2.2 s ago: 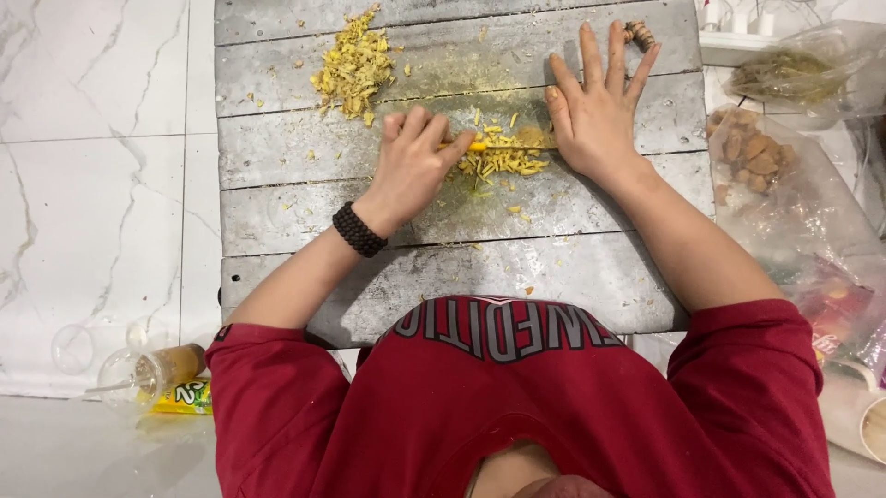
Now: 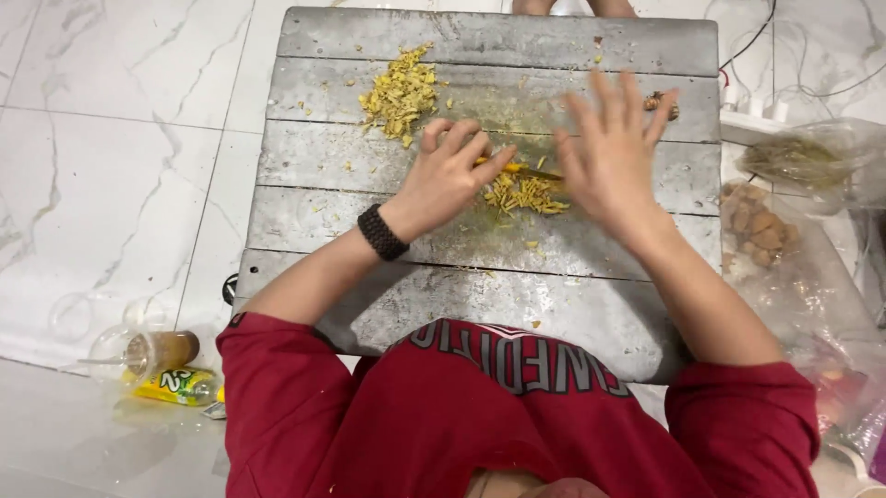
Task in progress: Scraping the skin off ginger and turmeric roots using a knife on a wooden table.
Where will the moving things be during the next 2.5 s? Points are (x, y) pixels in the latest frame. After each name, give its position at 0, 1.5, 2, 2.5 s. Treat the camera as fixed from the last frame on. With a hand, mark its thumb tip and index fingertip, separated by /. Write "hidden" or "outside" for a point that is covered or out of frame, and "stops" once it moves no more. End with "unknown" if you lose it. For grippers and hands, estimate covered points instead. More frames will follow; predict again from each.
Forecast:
left hand: (476, 165)/(510, 144) (474, 165)/(504, 147) (484, 153)/(508, 142) (486, 150)/(516, 143)
right hand: (547, 141)/(548, 94) (573, 134)/(566, 102) (576, 133)/(569, 106) (582, 130)/(581, 100)

